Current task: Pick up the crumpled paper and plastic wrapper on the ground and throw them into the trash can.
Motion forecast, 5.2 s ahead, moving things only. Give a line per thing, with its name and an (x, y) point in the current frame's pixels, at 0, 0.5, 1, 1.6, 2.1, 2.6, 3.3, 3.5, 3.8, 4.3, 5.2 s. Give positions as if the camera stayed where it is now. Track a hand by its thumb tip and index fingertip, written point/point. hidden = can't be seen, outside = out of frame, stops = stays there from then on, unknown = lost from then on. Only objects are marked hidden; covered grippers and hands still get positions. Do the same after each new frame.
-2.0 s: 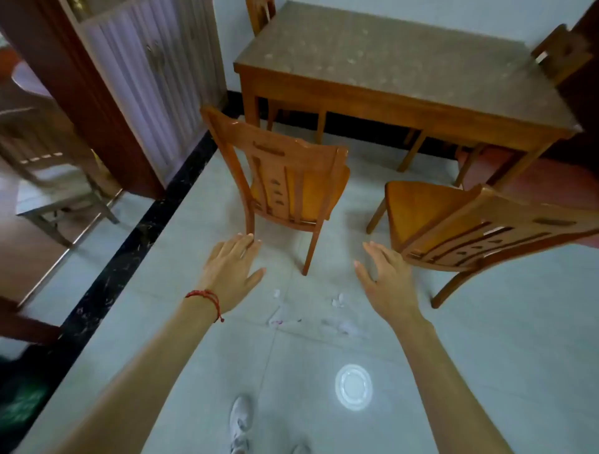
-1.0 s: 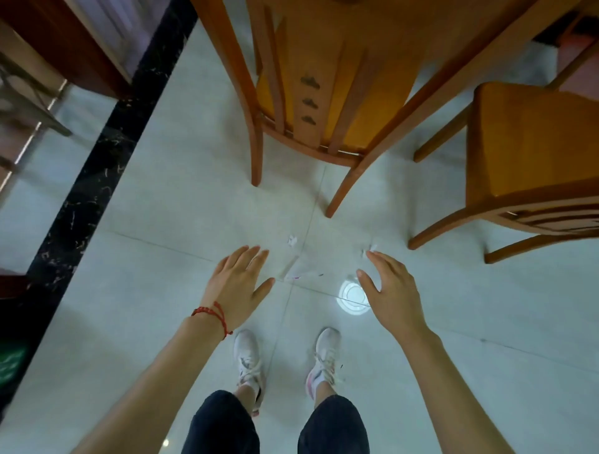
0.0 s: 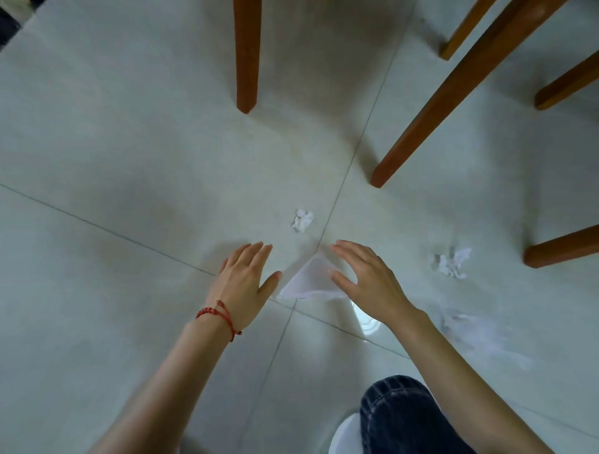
triangular plastic wrapper with pink print: (314, 282) (307, 279) (308, 291) (359, 260) (371, 265) (363, 264) (371, 273) (395, 280) (553, 263) hidden hidden
small crumpled white paper ball: (302, 220) (302, 220) (302, 220) (302, 220) (305, 214) (299, 224) (253, 246) (208, 239) hidden hidden hidden
left hand: (278, 268)/(269, 238) (268, 274)/(256, 252) (266, 273)/(255, 252) (287, 240)/(277, 219) (313, 222)/(307, 199) (303, 229)/(302, 233) (265, 246)/(259, 245) (235, 234)/(212, 247) unknown
right hand: (330, 267)/(329, 242) (301, 280)/(313, 242) (301, 292)/(317, 255) (362, 244)/(373, 239) (378, 249)/(386, 244) (368, 247)/(376, 242) (382, 243)/(394, 237) (412, 234)/(424, 229) unknown

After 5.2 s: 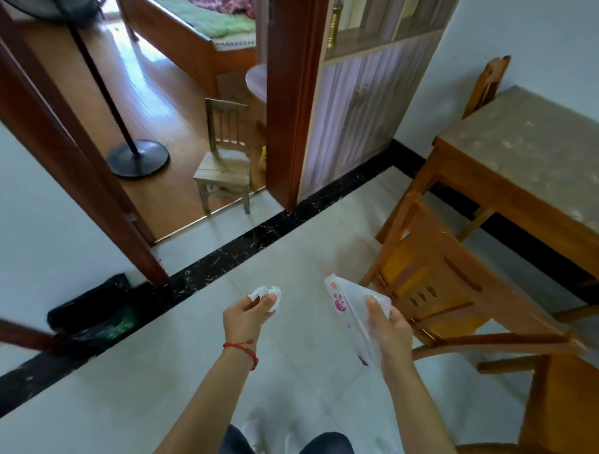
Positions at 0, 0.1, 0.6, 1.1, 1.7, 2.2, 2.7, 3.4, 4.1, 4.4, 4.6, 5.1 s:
triangular plastic wrapper with pink print: (358, 312) (340, 304) (229, 315) (90, 311) (63, 259) (78, 262) (95, 288) (99, 287) (76, 297) (66, 295) (65, 293) hidden
small crumpled white paper ball: (267, 297) (251, 298) (130, 366) outside outside outside (30, 312) (48, 288) hidden hidden hidden hidden
left hand: (276, 295)/(271, 290) (260, 294)/(256, 290) (142, 354)/(133, 353) outside outside outside (40, 310)/(38, 312) (39, 297)/(46, 303) (32, 319)/(33, 324) (24, 319)/(25, 324) (27, 319)/(28, 324) (22, 308)/(23, 313)
right hand: (366, 293)/(367, 299) (348, 287)/(350, 290) (229, 295)/(239, 291) (87, 291)/(110, 290) (61, 241)/(79, 247) (78, 249)/(89, 251) (97, 274)/(108, 277) (101, 273)/(113, 276) (73, 285)/(89, 289) (69, 281)/(94, 277) (77, 288)/(94, 284) (65, 284)/(74, 271)

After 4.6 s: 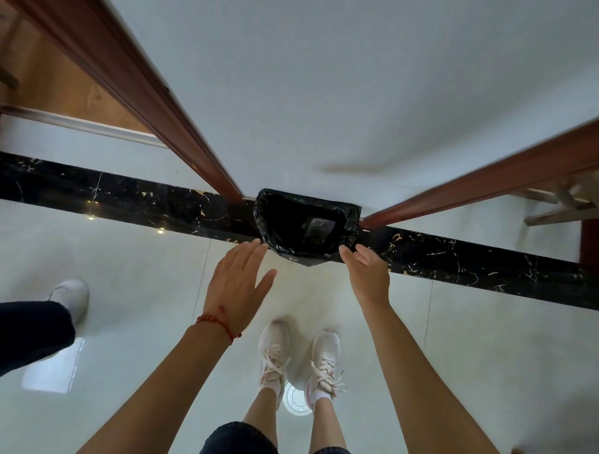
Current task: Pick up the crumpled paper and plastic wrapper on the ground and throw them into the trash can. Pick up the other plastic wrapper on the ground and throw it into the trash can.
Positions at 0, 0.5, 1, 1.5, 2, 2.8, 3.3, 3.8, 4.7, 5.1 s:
left hand: (272, 268)/(261, 253) (293, 285)/(276, 263) (417, 350)/(355, 285) outside/(596, 290) outside unknown
right hand: (342, 247)/(355, 244) (364, 286)/(382, 255) (584, 371)/(564, 302) outside outside unknown

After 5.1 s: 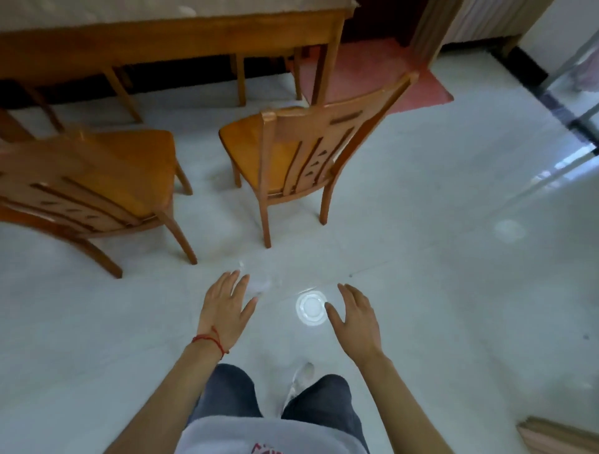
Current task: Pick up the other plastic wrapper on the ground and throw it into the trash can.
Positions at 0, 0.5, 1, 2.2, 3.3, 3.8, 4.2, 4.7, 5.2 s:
crumpled white paper strip: (241, 267) (241, 267) (241, 267) (241, 267) (241, 267) (243, 266) (241, 277) (232, 283) (223, 283)
crumpled clear plastic bag: (261, 285) (261, 285) (261, 285) (261, 285) (269, 266) (271, 267) (268, 270) (255, 270) (248, 265)
left hand: (259, 289)/(244, 283) (217, 283)/(205, 273) (205, 269)/(194, 266) (235, 286)/(227, 285) (242, 274)/(233, 273) (245, 269)/(239, 263) (241, 275)/(242, 274) (232, 280)/(230, 278) (223, 280)/(220, 279)
right hand: (329, 301)/(340, 281) (277, 280)/(285, 263) (264, 264)/(269, 250) (261, 287)/(257, 277) (267, 265)/(269, 267) (269, 267)/(271, 268) (267, 270)/(268, 271) (254, 270)/(254, 270) (246, 265)/(245, 263)

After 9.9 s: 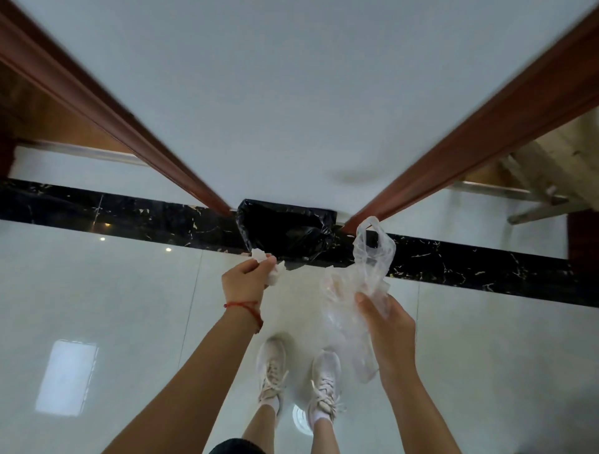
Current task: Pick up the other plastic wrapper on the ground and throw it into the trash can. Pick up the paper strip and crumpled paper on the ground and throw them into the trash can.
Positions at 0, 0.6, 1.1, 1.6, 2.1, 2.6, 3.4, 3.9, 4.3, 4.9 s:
crumpled white paper strip: (266, 266) (288, 230) (281, 240) hidden hidden hidden hidden hidden hidden hidden
crumpled clear plastic bag: (357, 295) (342, 290) (320, 261) (283, 235) (283, 235) hidden hidden hidden hidden hidden
left hand: (275, 258)/(270, 275) (272, 228)/(261, 226) (260, 274)/(251, 265) (246, 262)/(238, 257) (251, 272)/(241, 263) (300, 362)/(268, 299) outside/(501, 318) unknown
right hand: (358, 293)/(358, 297) (344, 290)/(345, 285) (321, 259)/(322, 266) (315, 246)/(324, 246) (318, 273)/(334, 247) (440, 354)/(445, 298) outside outside unknown

